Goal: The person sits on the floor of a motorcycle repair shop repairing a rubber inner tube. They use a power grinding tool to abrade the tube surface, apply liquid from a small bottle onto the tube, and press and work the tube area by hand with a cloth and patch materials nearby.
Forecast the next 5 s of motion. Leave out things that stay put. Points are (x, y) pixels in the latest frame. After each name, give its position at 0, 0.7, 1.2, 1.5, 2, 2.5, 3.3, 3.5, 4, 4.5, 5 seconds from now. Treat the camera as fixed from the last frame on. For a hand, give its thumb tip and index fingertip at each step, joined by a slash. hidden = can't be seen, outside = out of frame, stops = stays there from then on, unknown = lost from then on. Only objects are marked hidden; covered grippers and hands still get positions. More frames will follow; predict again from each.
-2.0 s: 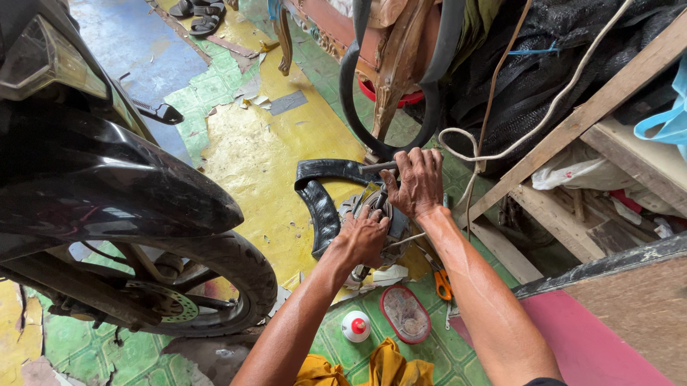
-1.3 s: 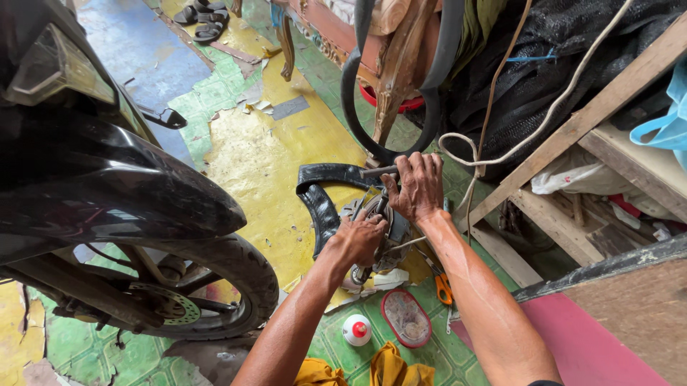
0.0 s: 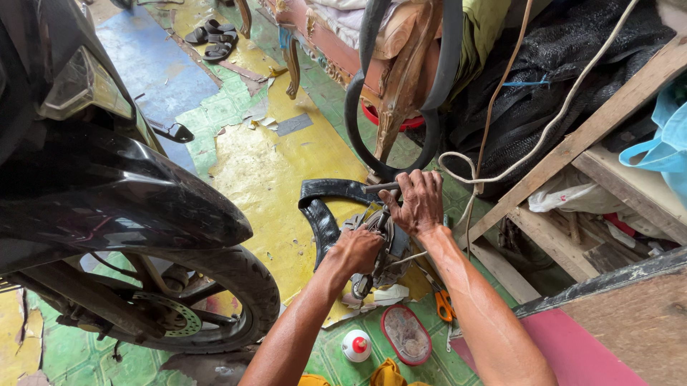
white squeeze bottle with red cap: (356, 345) (356, 345) (356, 345) (356, 345) (356, 345) (356, 345) (356, 345) (356, 345) (358, 348) (407, 322) (420, 288)
left hand: (360, 259)/(365, 258) (362, 265)/(363, 263) (365, 265)/(373, 250) (361, 262)/(362, 262) (372, 269)/(379, 245) (365, 264)/(380, 242) (365, 266)/(370, 257) (367, 263)/(368, 263) (371, 262)/(371, 261) (368, 265)/(372, 259) (358, 271)/(371, 250)
right hand: (381, 191)/(401, 183) (379, 191)/(401, 185) (385, 184)/(394, 173) (386, 187)/(388, 172) (384, 178)/(391, 168) (381, 186)/(393, 167) (385, 194)/(395, 167) (408, 242)/(412, 233) (355, 379)/(355, 329) (394, 338)/(406, 314) (412, 304)/(430, 286)

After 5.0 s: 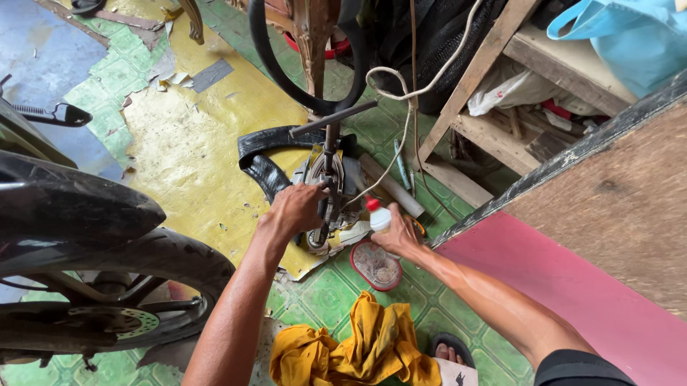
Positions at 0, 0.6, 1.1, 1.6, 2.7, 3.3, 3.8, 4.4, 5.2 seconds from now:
white squeeze bottle with red cap: (379, 218) (375, 203) (374, 201) (375, 199) (352, 275) (337, 288) stops
left hand: (312, 218)/(322, 194) (311, 222)/(326, 195) (312, 223)/(327, 192) (312, 220)/(328, 192) (319, 213)/(326, 195) (313, 214)/(325, 194) (316, 209)/(320, 186) (312, 209)/(313, 208) (195, 219)/(224, 200)
right hand: (376, 234)/(391, 212) (378, 222)/(386, 198) (377, 220)/(386, 180) (378, 219)/(386, 179) (349, 297)/(348, 263) (361, 299)/(334, 260) (339, 169)/(350, 171) (321, 129)/(318, 105) (149, 275)/(40, 184)

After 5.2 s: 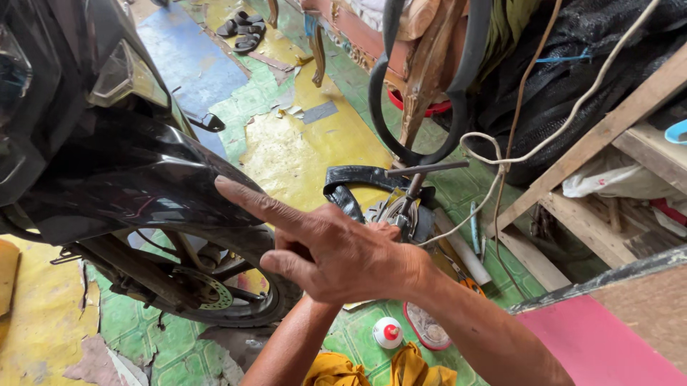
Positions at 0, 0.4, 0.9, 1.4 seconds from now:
left hand: (300, 229)/(326, 220) (384, 248)/(383, 248) (386, 245)/(387, 242) (381, 245)/(388, 237)
right hand: (276, 262)/(242, 177) (390, 165)/(399, 149) (393, 179)/(403, 163) (394, 178)/(405, 157)

